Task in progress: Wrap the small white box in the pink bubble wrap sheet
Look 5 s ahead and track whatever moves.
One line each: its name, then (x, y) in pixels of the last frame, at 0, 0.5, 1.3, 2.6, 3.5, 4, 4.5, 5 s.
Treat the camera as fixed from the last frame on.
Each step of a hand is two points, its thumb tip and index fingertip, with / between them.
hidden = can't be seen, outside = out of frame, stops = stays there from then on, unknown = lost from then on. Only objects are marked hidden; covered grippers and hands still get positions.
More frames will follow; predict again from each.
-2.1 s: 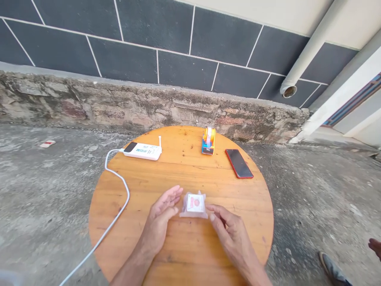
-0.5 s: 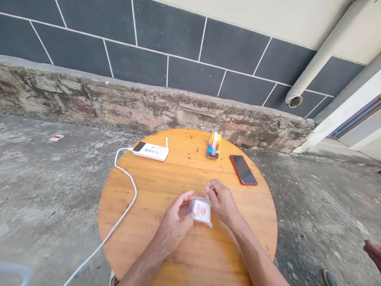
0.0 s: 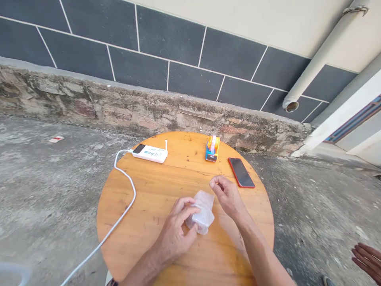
pink bubble wrap sheet: (202, 213) (201, 210) (202, 212) (207, 206) (206, 209) (202, 210) (200, 211) (199, 207)
left hand: (192, 225)/(202, 213) (193, 225)/(198, 203) (190, 215)/(194, 217) (194, 182)/(194, 187) (192, 202)/(191, 207) (187, 191)/(180, 198) (188, 196)/(185, 200) (186, 192)/(184, 195)
right hand: (212, 182)/(212, 188) (211, 173)/(211, 177) (213, 172)/(213, 176) (224, 186)/(224, 193) (228, 188)/(224, 183) (227, 190)/(223, 186) stops

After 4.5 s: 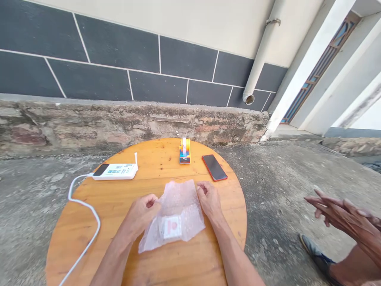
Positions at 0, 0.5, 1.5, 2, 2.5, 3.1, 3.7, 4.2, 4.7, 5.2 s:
small white box with red logo: (171, 227) (171, 227) (171, 227) (171, 227) (171, 227) (171, 227) (171, 227) (171, 227) (172, 222) (175, 220)
pink bubble wrap sheet: (174, 216) (171, 213) (163, 214) (173, 234) (171, 233) (172, 237) (174, 229) (169, 230) stops
left hand: (159, 205)/(156, 211) (156, 202)/(155, 205) (150, 200)/(149, 206) (150, 199)/(148, 205) (151, 200)/(150, 205) (149, 201)/(151, 203) (149, 198)/(152, 199) (149, 217)/(143, 200) (138, 236)/(140, 214) (139, 235)/(140, 214)
right hand: (200, 188)/(196, 185) (198, 188)/(195, 187) (176, 221)/(175, 220) outside (285, 168)/(291, 173) (192, 233)/(189, 210) (200, 206)/(198, 194) (189, 217)/(188, 199) (182, 226)/(180, 200) (184, 224)/(182, 199)

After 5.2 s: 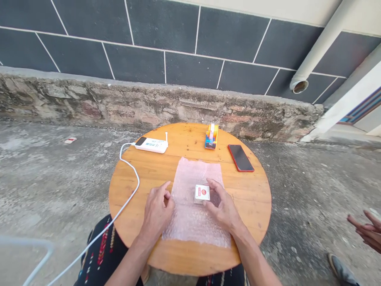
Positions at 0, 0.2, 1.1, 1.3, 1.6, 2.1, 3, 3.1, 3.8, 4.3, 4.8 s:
small white box with red logo: (202, 194) (221, 190) (251, 197) stops
left hand: (168, 198)/(170, 183) (168, 197)/(171, 183) (166, 197)/(170, 186) (168, 200)/(174, 188) (184, 206)/(189, 190) (182, 209)/(189, 195) (182, 207)/(187, 197) (181, 207)/(187, 197) (182, 207)/(187, 196) (193, 224)/(203, 205) (164, 230)/(171, 226)
right hand: (207, 201)/(207, 180) (224, 195)/(229, 178) (214, 223)/(211, 209) (217, 223)/(214, 207) (193, 212)/(189, 193) (188, 191)/(184, 189) (196, 212)/(191, 204) (204, 210)/(200, 202) (229, 267)/(225, 271) (201, 202)/(197, 190) (201, 203)/(197, 191)

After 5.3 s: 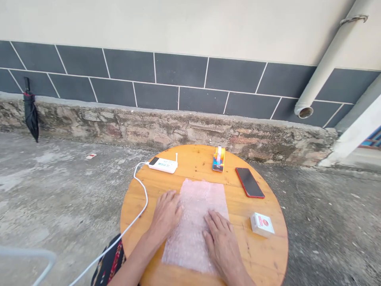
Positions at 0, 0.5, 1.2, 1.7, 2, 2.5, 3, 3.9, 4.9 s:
small white box with red logo: (262, 225) (262, 225) (230, 221) (197, 215) (197, 216) (198, 222) stops
left hand: (181, 207)/(185, 199) (183, 225)/(191, 215) (180, 228)/(191, 218) (181, 228)/(190, 209) (180, 228)/(190, 210) (178, 219)/(184, 210) (185, 246)/(193, 254) (148, 195)/(161, 191) (148, 198)/(162, 195)
right hand: (210, 232)/(204, 217) (221, 247)/(215, 232) (236, 231)/(232, 211) (204, 225)/(197, 207) (205, 227)/(199, 204) (213, 267)/(204, 267) (210, 256)/(207, 247) (279, 233)/(259, 221) (273, 230)/(255, 217)

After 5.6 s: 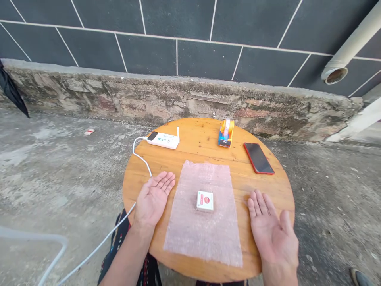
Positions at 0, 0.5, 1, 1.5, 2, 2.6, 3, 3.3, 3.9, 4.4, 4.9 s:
pink bubble wrap sheet: (204, 211) (204, 211) (198, 206) (199, 191) (203, 188) (207, 190) (207, 191) (209, 187) (204, 189) stops
left hand: (153, 177)/(165, 174) (166, 184)/(170, 179) (168, 185)/(172, 181) (191, 232)/(197, 202) (199, 196)/(197, 197) (197, 198)/(199, 199) (198, 198)/(197, 201) (197, 198)/(196, 201) (170, 203)/(169, 198) (184, 203)/(182, 204) (190, 202)/(178, 191)
right hand: (283, 206)/(265, 193) (218, 219)/(214, 206) (215, 257)/(207, 251) (219, 210)/(214, 213) (217, 193)/(215, 194) (215, 194)/(219, 197) (229, 203)/(225, 200) (212, 213)/(202, 203) (211, 208)/(202, 202) stops

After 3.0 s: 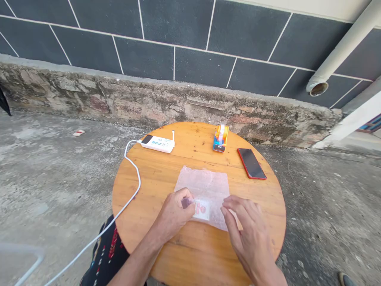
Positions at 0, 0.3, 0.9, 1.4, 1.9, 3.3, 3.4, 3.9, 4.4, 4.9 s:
left hand: (193, 204)/(191, 207) (191, 203)/(191, 207) (163, 209)/(162, 204) (178, 210)/(176, 211) (184, 208)/(172, 197) (192, 209)/(187, 215) (192, 209)/(187, 211) (185, 209)/(180, 213) (183, 212)/(179, 221) (182, 206)/(179, 205)
right hand: (224, 209)/(219, 206) (207, 219)/(197, 209) (205, 215)/(197, 208) stops

